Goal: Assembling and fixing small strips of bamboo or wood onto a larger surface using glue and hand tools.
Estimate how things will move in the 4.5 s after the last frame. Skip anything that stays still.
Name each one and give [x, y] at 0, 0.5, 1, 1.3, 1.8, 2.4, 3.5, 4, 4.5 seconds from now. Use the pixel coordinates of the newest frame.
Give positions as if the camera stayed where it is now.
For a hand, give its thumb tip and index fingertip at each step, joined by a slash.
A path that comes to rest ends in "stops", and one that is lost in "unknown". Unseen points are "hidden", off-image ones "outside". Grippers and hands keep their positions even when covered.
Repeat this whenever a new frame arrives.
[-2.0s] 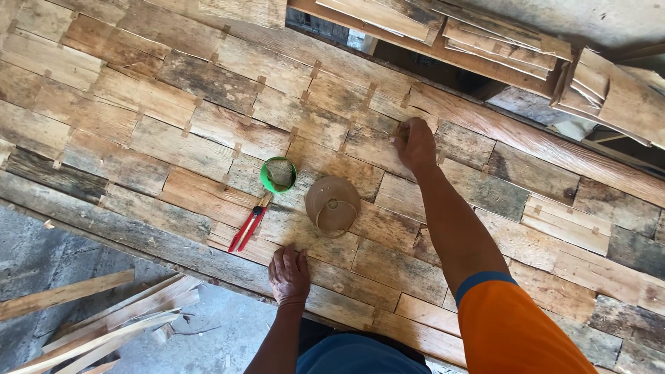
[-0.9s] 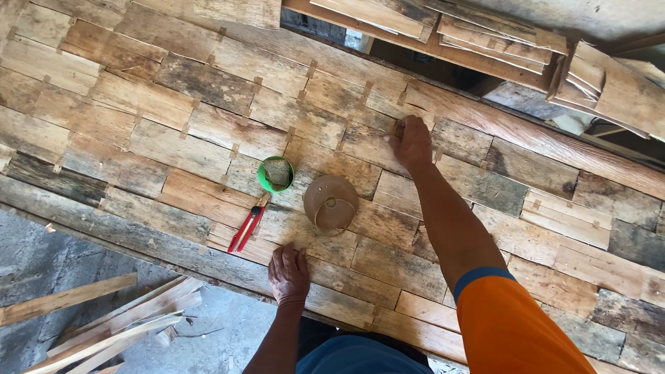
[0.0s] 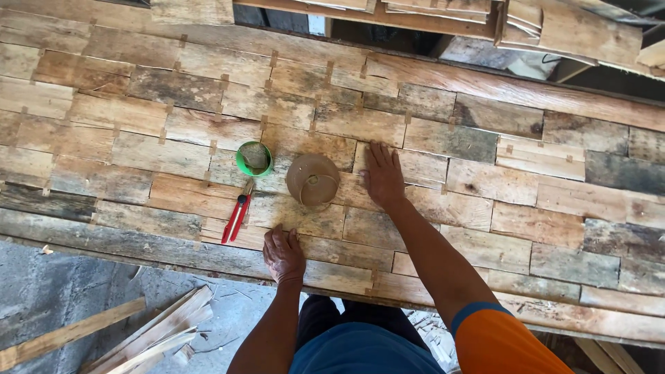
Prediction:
left hand: [294, 230]/[279, 224] [293, 230]/[279, 223] [293, 230]/[277, 223] [293, 229]/[277, 222] [297, 225]/[277, 218] [300, 246]/[279, 232] [329, 252]/[311, 231] [312, 244]/[297, 224] [328, 224]/[327, 216]
right hand: [362, 172]/[367, 149] [361, 170]/[367, 145] [360, 167]/[366, 144] [359, 177]/[367, 151] [376, 260]/[377, 251] [415, 187]/[424, 185] [415, 197]/[412, 190] [419, 192]/[417, 186] [335, 219]/[334, 216]

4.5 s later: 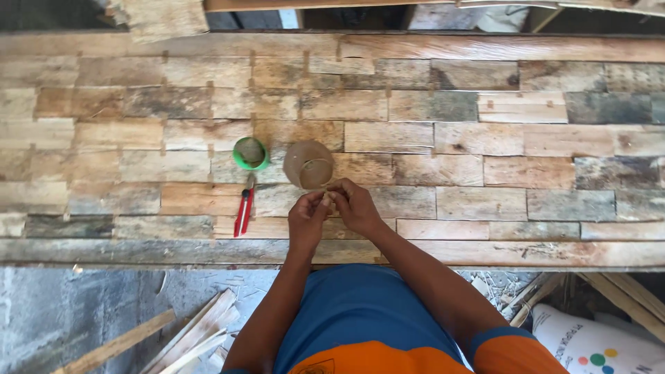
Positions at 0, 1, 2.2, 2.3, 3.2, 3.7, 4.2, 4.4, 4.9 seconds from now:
green cup with sponge: [249, 153] [252, 149] [276, 178] [275, 180] [283, 178] [280, 176] [271, 177] stops
short brown paper tape strip: [327, 196] [334, 213] [286, 181] [280, 180] [276, 179] [276, 176] [274, 173] [269, 179] [269, 180]
left hand: [326, 200]/[324, 193] [263, 165]/[218, 143] [280, 196]/[236, 165] [279, 197]/[233, 168] [274, 179]/[260, 179] [273, 175]/[258, 176] [258, 180]/[234, 178] [262, 183]/[241, 172] [265, 185]/[244, 172]
right hand: [333, 194]/[331, 191] [339, 213]/[335, 208] [292, 181]/[295, 175] [287, 179]/[291, 169] [272, 179]/[279, 171] [272, 178]/[279, 171] [280, 171]/[286, 162] [280, 175]/[279, 163] [270, 178]/[276, 161]

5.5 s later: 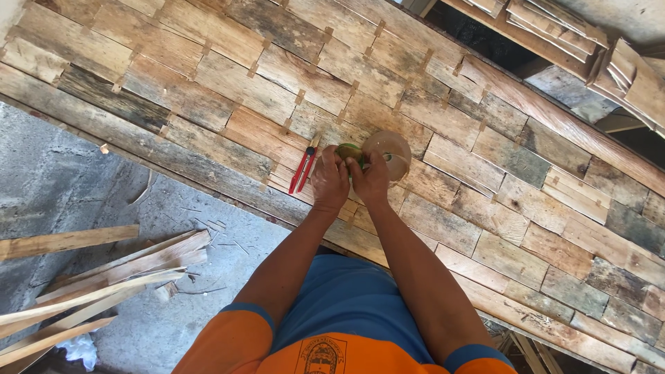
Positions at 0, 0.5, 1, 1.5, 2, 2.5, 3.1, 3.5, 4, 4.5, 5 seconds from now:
short brown paper tape strip: [346, 160] [352, 161] [383, 172] [452, 175] [438, 164] [440, 165] [437, 163] [435, 161] [439, 160] [441, 164] [437, 167]
left hand: [342, 164]/[334, 146] [342, 163]/[332, 144] [373, 172]/[358, 154] [428, 214]/[432, 196] [423, 205]/[425, 182] [433, 207]/[432, 175] [435, 206]/[429, 172] [432, 207]/[426, 171] [433, 208]/[427, 172] [436, 212]/[431, 176] [431, 214]/[430, 187]
right hand: [351, 158]/[360, 155] [364, 156]/[364, 149] [381, 170]/[381, 169] [448, 170]/[450, 170] [429, 161]/[432, 158] [427, 160]/[429, 159] [427, 156]/[434, 155] [422, 156]/[434, 157] [426, 149]/[436, 157] [424, 161]/[441, 153] [424, 161]/[438, 154]

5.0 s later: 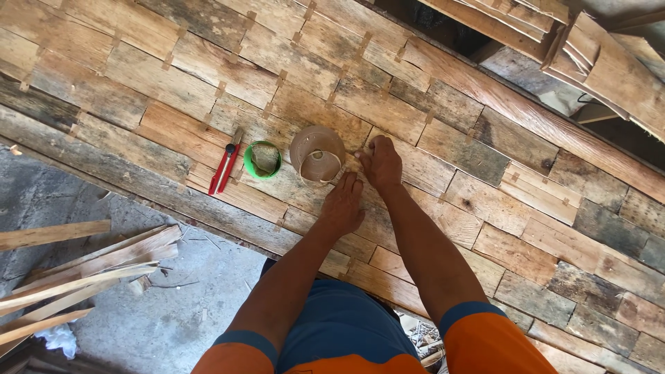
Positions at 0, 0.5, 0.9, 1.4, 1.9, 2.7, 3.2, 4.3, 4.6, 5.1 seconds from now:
left hand: [363, 212]/[359, 183] [367, 207]/[361, 172] [369, 211]/[359, 171] [350, 229]/[344, 201] [331, 250]/[311, 216] [315, 269]/[311, 231] [308, 269]/[309, 235] [330, 266]/[308, 235] [334, 259]/[313, 236] [325, 197]/[331, 202]
right hand: [357, 154]/[372, 146] [356, 151]/[374, 150] [356, 148]/[373, 149] [355, 163]/[370, 140] [353, 167]/[368, 140] [357, 275]/[360, 271] [420, 275]/[430, 268] [445, 214]/[450, 212] [446, 214]/[451, 210] [327, 218]/[325, 214]

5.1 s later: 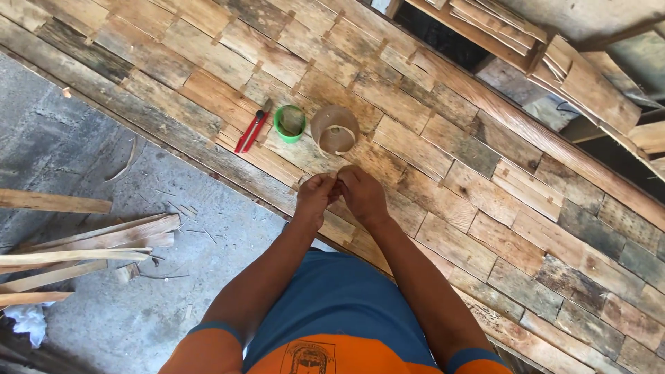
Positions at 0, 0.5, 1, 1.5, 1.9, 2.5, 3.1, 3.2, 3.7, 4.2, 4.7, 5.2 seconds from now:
short brown paper tape strip: [336, 181] [308, 144] [298, 129] [293, 128] [297, 130] [298, 126] stops
left hand: [334, 174]/[337, 180] [301, 144]/[305, 146] [285, 127]/[293, 129] [291, 130]/[288, 120] [290, 130]/[283, 112] [294, 125]/[273, 116] [296, 123]/[285, 123] [293, 124]/[283, 124] [295, 124]/[285, 124] [287, 117]/[275, 119] [292, 125]/[282, 108] [294, 128]/[282, 116]
right hand: [340, 181]/[340, 176] [311, 144]/[311, 138] [301, 129]/[303, 125] [299, 134]/[301, 122] [302, 132]/[305, 129] [302, 126]/[311, 119] [306, 128]/[316, 120] [307, 125]/[318, 119] [306, 125]/[316, 119] [308, 123]/[317, 114] [307, 120]/[310, 108] [300, 122]/[311, 113]

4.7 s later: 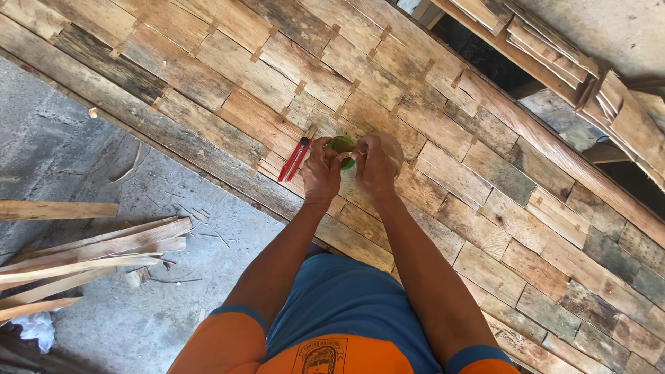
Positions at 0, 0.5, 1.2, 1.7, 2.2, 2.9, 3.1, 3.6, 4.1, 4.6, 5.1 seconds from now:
short brown paper tape strip: [347, 155] [344, 155] [340, 152] [342, 153] [354, 169] [392, 215] [384, 219] [382, 220] [383, 225] stops
left hand: [338, 158]/[329, 139] [337, 157]/[326, 144] [337, 153]/[328, 141] [334, 154]/[327, 140] [352, 172]/[338, 158] [368, 230]/[371, 219] [372, 236]/[372, 218] [373, 243]/[377, 219] [374, 247]/[383, 223] [376, 249]/[382, 223] [384, 254]/[384, 226]
right hand: [357, 154]/[363, 144] [346, 153]/[356, 143] [345, 149]/[353, 148] [353, 148]/[353, 141] [360, 168]/[361, 165] [395, 214]/[396, 212] [387, 220]/[388, 218] stops

